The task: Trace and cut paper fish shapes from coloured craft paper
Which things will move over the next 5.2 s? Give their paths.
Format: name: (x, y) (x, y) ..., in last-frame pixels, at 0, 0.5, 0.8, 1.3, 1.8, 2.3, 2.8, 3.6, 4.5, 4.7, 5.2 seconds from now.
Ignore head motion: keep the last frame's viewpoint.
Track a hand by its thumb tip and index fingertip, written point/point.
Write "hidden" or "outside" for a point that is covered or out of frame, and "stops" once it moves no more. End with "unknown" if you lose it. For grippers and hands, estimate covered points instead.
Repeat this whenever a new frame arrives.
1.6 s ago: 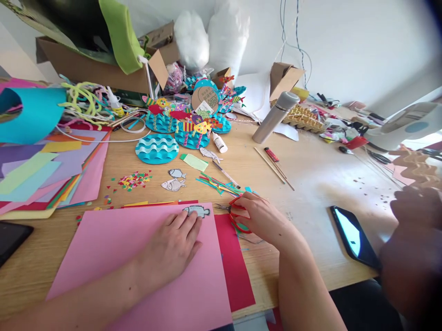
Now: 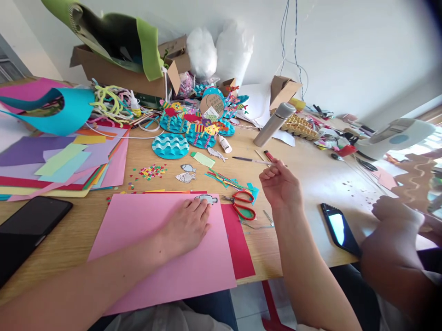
white pen with black tip: (254, 161) (229, 175) (226, 175) (221, 178) (229, 176) (218, 181) (214, 183) (215, 182) (220, 180) (221, 180) (215, 181)
right hand: (275, 158)/(277, 162) (235, 169)/(237, 172) (227, 172)/(227, 176) (218, 175)/(220, 182) (227, 173)/(226, 180) (213, 181)/(214, 187) (210, 182)/(211, 188) (212, 182)/(213, 187) (217, 179)/(218, 185) (217, 179)/(218, 185) (212, 181)/(214, 186)

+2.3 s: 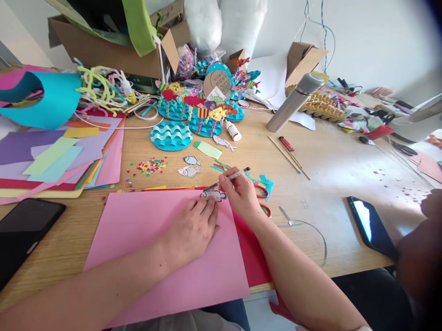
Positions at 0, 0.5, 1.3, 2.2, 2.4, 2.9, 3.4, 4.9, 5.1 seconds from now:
white pen with black tip: (227, 179) (223, 182) (224, 180) (230, 177) (230, 177) (225, 179) (226, 178) (234, 175) (236, 175)
right hand: (221, 176)/(222, 184) (217, 178)/(218, 184) (219, 177)/(221, 183) (225, 173)/(227, 180) (225, 174)/(227, 181) (219, 176)/(221, 182) (221, 173)/(224, 180) (228, 173)/(231, 179) (231, 173)/(233, 178)

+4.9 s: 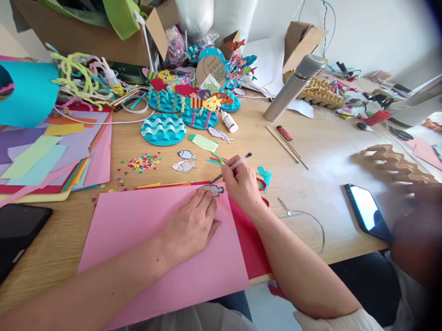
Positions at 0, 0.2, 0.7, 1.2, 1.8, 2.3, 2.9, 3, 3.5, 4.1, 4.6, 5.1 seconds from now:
paper fish template: (211, 190) (211, 190) (211, 190) (216, 190) (215, 190) (215, 190) (217, 190) stops
white pen with black tip: (231, 168) (233, 168) (235, 168) (235, 170) (235, 170) (235, 170) (237, 169) (237, 169) (238, 168) (239, 167) (240, 166) (245, 177)
left hand: (219, 219)/(216, 199) (219, 219)/(216, 199) (219, 219)/(217, 198) (222, 216)/(220, 196) (216, 219)/(220, 195) (216, 222)/(217, 195) (220, 217)/(220, 196) (219, 217)/(220, 197) (220, 218)/(219, 196) (223, 213)/(222, 193) (224, 210)/(222, 192) (223, 208)/(222, 191)
right hand: (225, 167)/(228, 173) (227, 166)/(230, 172) (228, 169)/(231, 173) (227, 175)/(229, 178) (228, 174)/(231, 178) (229, 174)/(233, 178) (227, 178)/(228, 180) (227, 178)/(228, 180) (228, 178)/(231, 181) (229, 177)/(232, 181) (229, 176)/(232, 179) (233, 182)/(234, 184)

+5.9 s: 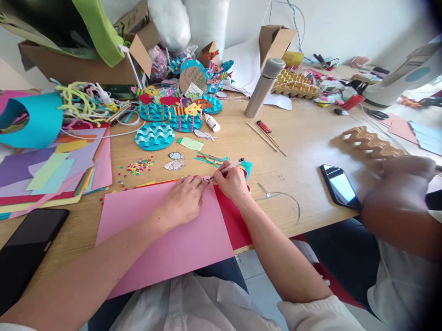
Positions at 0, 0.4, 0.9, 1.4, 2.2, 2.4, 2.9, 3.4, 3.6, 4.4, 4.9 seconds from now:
paper fish template: (205, 180) (204, 181) (204, 182) (203, 183) (204, 183) (205, 183) (203, 183) (203, 183) (203, 183) (193, 185) (193, 186)
white pen with black tip: (227, 170) (226, 171) (226, 173) (225, 174) (226, 172) (227, 171) (225, 174) (224, 175) (223, 175) (212, 185) (211, 186)
left hand: (201, 193)/(207, 184) (196, 190)/(207, 186) (199, 185)/(207, 187) (202, 183)/(206, 187) (200, 184)/(208, 186) (200, 185)/(207, 186) (198, 183)/(206, 186) (199, 183)/(207, 185) (199, 183)/(206, 186) (190, 185)/(198, 193) (189, 185)/(199, 194)
right hand: (218, 173)/(220, 176) (218, 175)/(220, 177) (216, 177)/(219, 180) (213, 178)/(217, 182) (216, 178)/(218, 181) (217, 176)/(219, 179) (214, 178)/(216, 182) (212, 179)/(215, 182) (212, 180)/(215, 183) (200, 190)/(201, 189) (200, 190)/(203, 190)

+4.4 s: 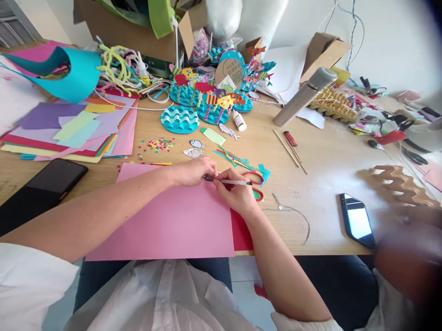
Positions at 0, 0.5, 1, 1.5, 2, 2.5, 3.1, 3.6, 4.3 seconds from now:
paper fish template: (209, 177) (208, 177) (210, 178) (212, 178) (214, 178) (215, 178) (220, 177) stops
white pen with black tip: (230, 181) (229, 181) (232, 182) (233, 179) (235, 178) (238, 177) (243, 174) stops
right hand: (216, 183)/(217, 182) (216, 183)/(218, 183) (217, 182)/(221, 184) (221, 182)/(224, 184) (223, 180)/(226, 182) (226, 179)/(229, 182) (230, 177)/(232, 181) stops

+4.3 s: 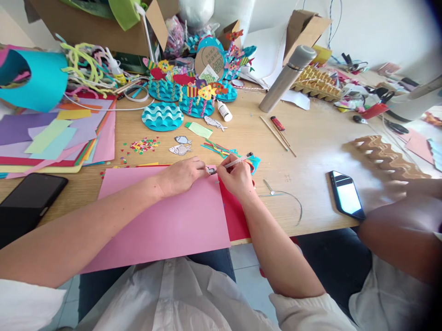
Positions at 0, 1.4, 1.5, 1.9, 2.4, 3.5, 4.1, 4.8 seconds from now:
paper fish template: (210, 170) (204, 171) (204, 170) (197, 169) stops
white pen with black tip: (233, 164) (236, 154) (228, 148) (210, 151) (207, 153) stops
left hand: (200, 173)/(208, 177) (216, 186)/(209, 182) (217, 188)/(209, 180) (217, 190)/(208, 175) (216, 190)/(209, 175) (217, 195)/(209, 176) stops
right hand: (220, 169)/(222, 171) (217, 159)/(219, 160) (209, 154)/(211, 155) (197, 153)/(200, 160) (196, 156)/(198, 162) (194, 158)/(197, 164) stops

